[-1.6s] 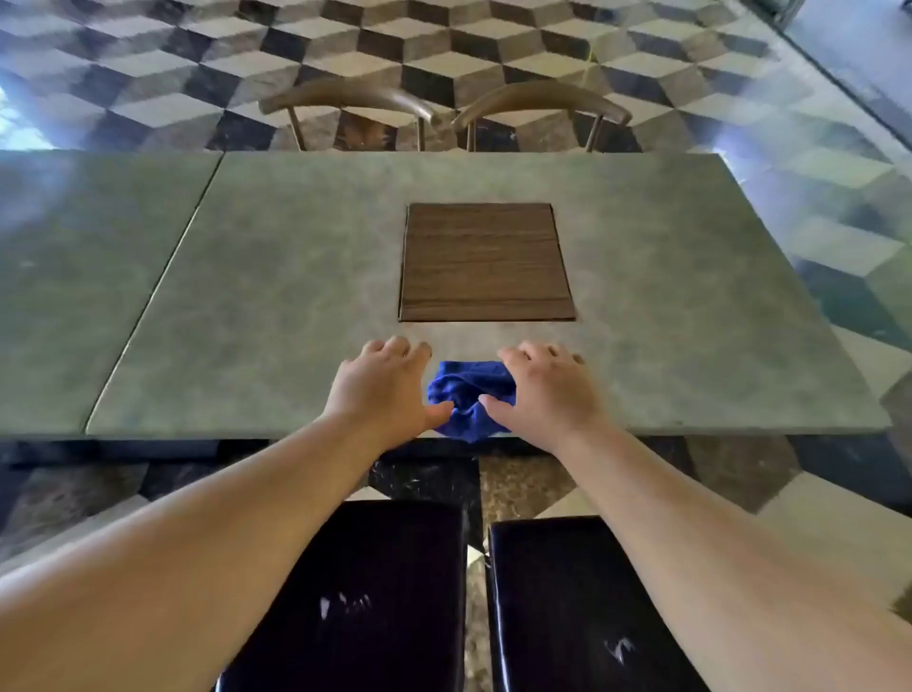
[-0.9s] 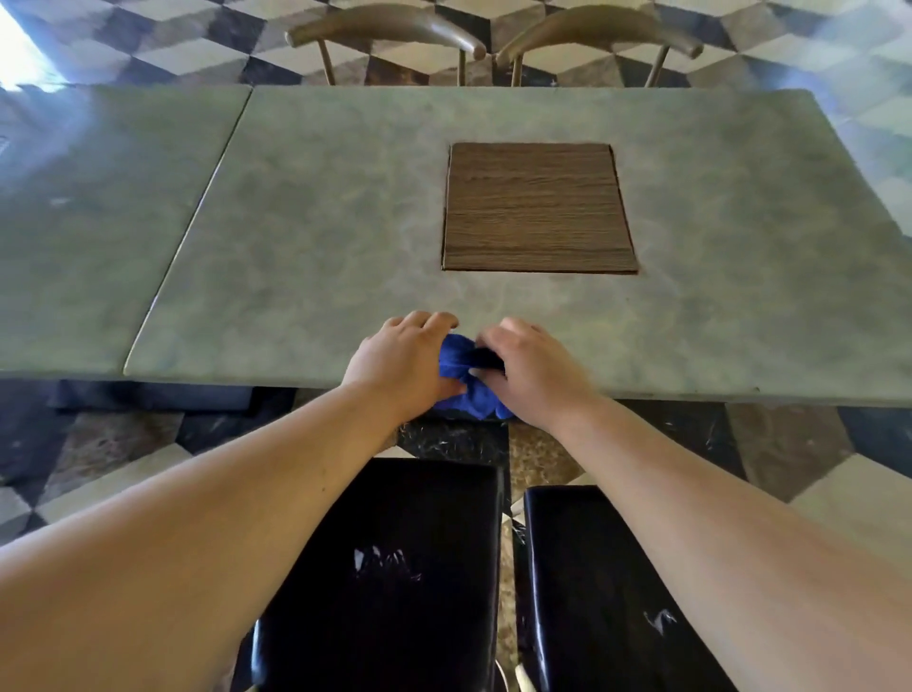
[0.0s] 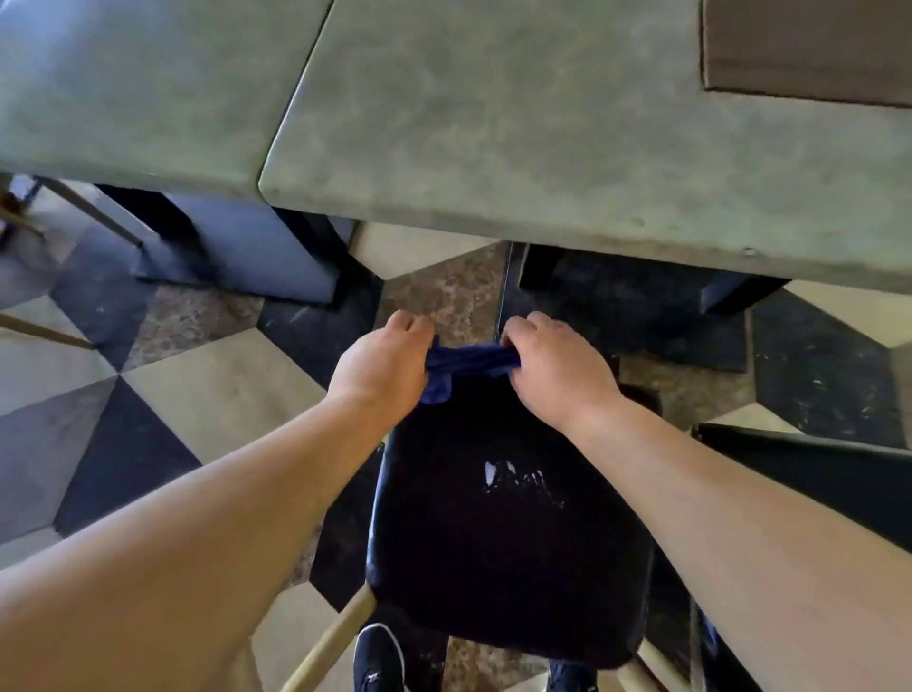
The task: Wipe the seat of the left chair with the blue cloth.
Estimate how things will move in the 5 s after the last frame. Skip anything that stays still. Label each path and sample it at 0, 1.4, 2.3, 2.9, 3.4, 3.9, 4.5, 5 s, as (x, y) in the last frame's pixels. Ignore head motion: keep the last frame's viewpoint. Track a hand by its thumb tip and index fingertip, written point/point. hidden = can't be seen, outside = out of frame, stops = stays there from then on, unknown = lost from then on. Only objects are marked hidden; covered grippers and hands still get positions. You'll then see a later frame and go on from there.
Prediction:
blue cloth: (465, 365) (581, 381) (428, 383) (608, 391) (440, 391) (556, 410) (502, 426) (531, 427)
left hand: (411, 367)/(416, 346) (439, 431)/(395, 399) stops
right hand: (517, 364)/(508, 347) (607, 414)/(599, 400) (432, 410)/(427, 398) (617, 430)/(616, 413) (435, 418)/(429, 409) (585, 448)/(577, 433) (494, 472)/(488, 457) (567, 453)/(558, 440)

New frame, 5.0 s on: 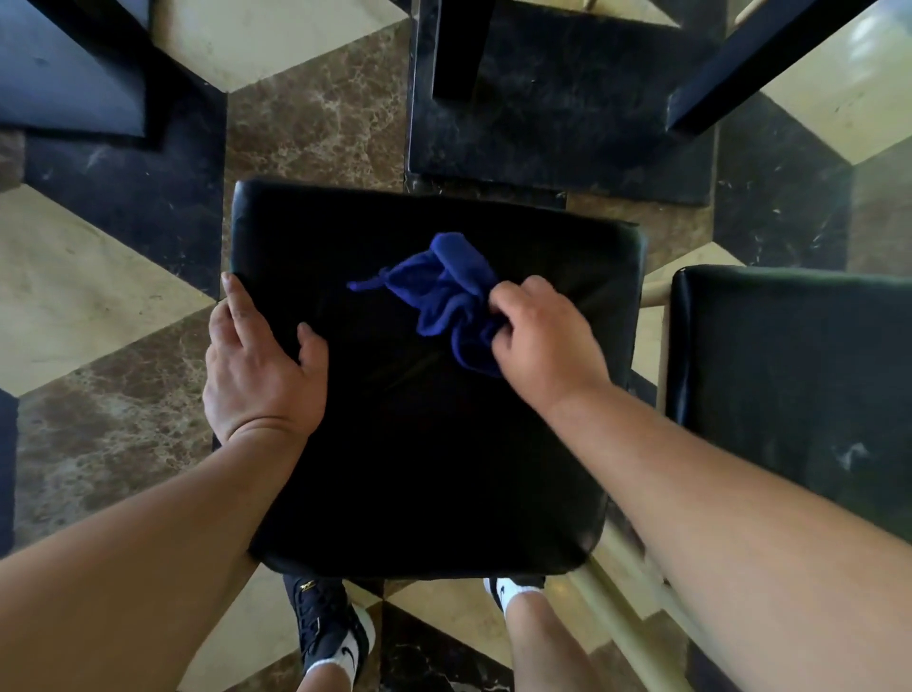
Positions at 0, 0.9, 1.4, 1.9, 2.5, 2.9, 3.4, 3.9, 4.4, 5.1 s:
blue cloth: (453, 297) (352, 481) (419, 268) (430, 501) (509, 264) (495, 471) (489, 297) (342, 291) (305, 516) (470, 240)
left hand: (301, 325)/(220, 279) (302, 324)/(220, 280) (301, 325)/(218, 280) (301, 323)/(219, 278) (299, 324)/(222, 279) (299, 325)/(223, 281) (298, 326)/(222, 279) (284, 328)/(224, 270) (282, 327)/(230, 271) (279, 334)/(228, 299)
right hand: (509, 330)/(495, 312) (365, 540)/(337, 525) (467, 275)/(449, 258) (479, 530)/(462, 533) (560, 288)/(542, 274) (541, 504)/(518, 498) (537, 288)/(513, 273) (339, 366)/(328, 338) (359, 520)/(333, 524) (468, 290)/(455, 273)

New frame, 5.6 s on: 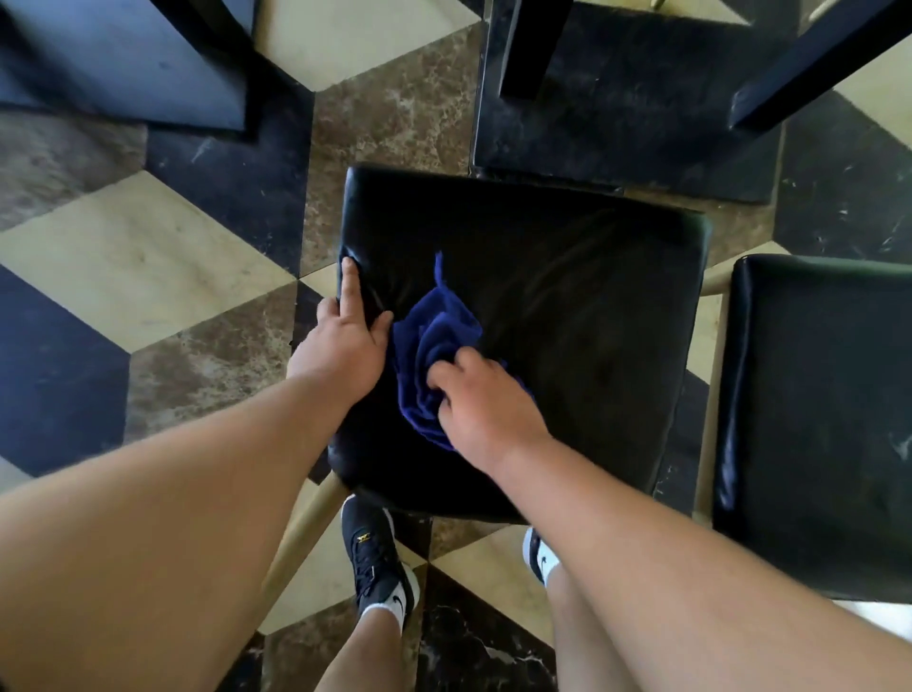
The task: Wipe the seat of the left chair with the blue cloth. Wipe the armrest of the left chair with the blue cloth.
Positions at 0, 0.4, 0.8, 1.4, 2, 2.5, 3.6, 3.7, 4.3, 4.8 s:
blue cloth: (439, 357) (429, 340) (307, 491) outside outside outside (661, 607) (683, 634) outside outside
left hand: (384, 310)/(342, 257) (283, 406)/(285, 369) (301, 500)/(309, 497) (123, 645)/(181, 645) (177, 640)/(93, 519) outside outside outside outside outside
right hand: (446, 393)/(435, 381) (418, 386)/(410, 342) (308, 486)/(292, 490) (37, 629)/(32, 632) outside outside (686, 584)/(687, 602) (699, 608)/(711, 629) outside outside

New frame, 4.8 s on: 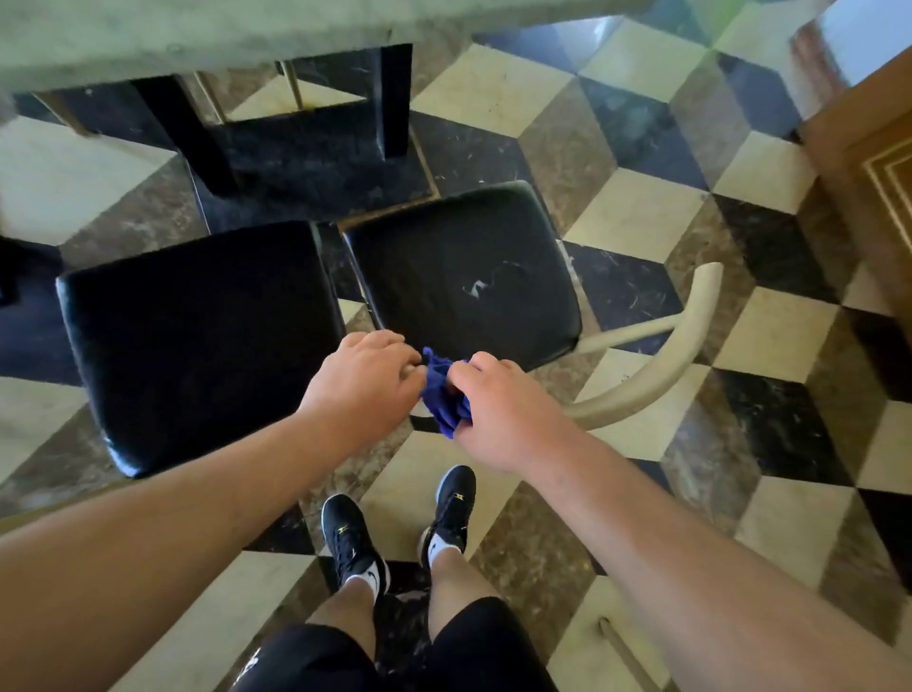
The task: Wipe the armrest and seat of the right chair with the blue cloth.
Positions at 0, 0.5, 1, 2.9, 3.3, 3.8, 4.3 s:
blue cloth: (443, 391) (630, 368) (698, 248) (510, 401) (641, 373) (622, 337) (606, 332)
left hand: (416, 359)/(419, 347) (493, 372)/(453, 387) (500, 350)/(467, 358) (462, 306)/(438, 315) (467, 306)/(438, 316) (461, 309)/(430, 315) (461, 312)/(430, 319)
right hand: (459, 417)/(461, 396) (637, 388)/(642, 379) (724, 273)/(720, 261) (493, 392)/(482, 393) (658, 369)/(663, 364) (626, 330)/(630, 337) (628, 323)/(629, 329)

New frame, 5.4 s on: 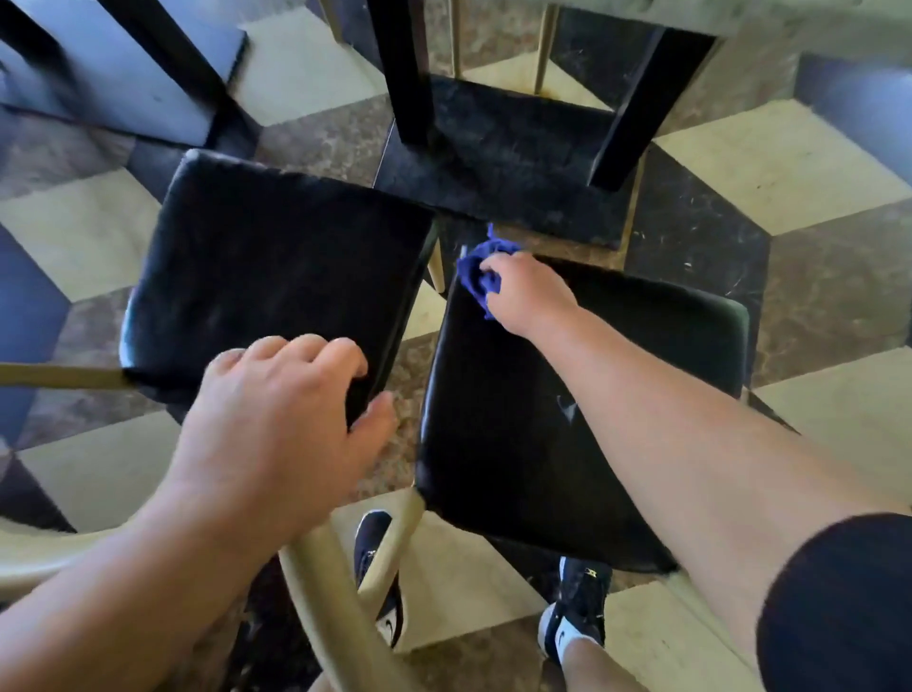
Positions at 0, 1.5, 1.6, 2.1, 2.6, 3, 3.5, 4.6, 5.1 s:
blue cloth: (486, 271) (487, 408) (480, 459) (541, 380) (610, 292) (559, 479) (671, 310) (597, 375) (657, 420)
left hand: (393, 392)/(355, 381) (368, 499)/(326, 536) (369, 503)/(325, 539) (496, 450)/(508, 389) (551, 398)/(506, 339) (535, 399)/(508, 340) (533, 401)/(503, 342) (533, 399)/(503, 341) (523, 414)/(509, 344)
right hand: (493, 287)/(485, 268) (503, 443)/(492, 435) (505, 496)/(488, 488) (558, 417)/(545, 399) (611, 321)/(601, 304) (592, 509)/(574, 506) (678, 348)/(667, 333) (604, 415)/(594, 405) (669, 448)/(648, 440)

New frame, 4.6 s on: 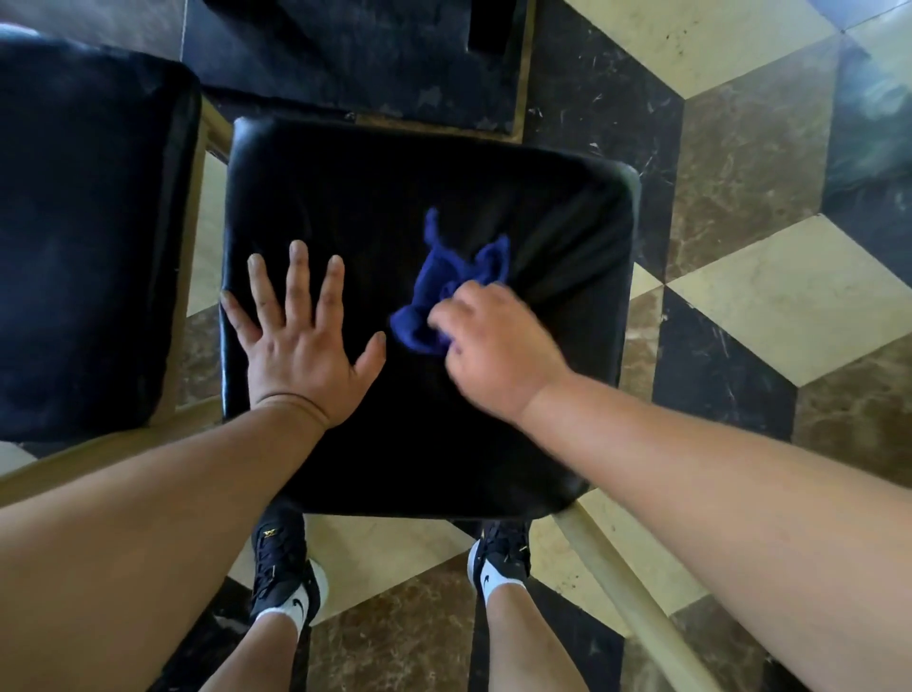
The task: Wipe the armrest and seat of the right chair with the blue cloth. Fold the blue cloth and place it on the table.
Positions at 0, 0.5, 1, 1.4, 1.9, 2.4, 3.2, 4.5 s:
blue cloth: (449, 290) (522, 338) (169, 174) hidden hidden hidden hidden hidden
left hand: (378, 334)/(324, 260) (352, 357)/(326, 264) outside/(156, 167) unknown
right hand: (462, 342)/(451, 330) (537, 374)/(514, 366) (339, 110)/outside unknown

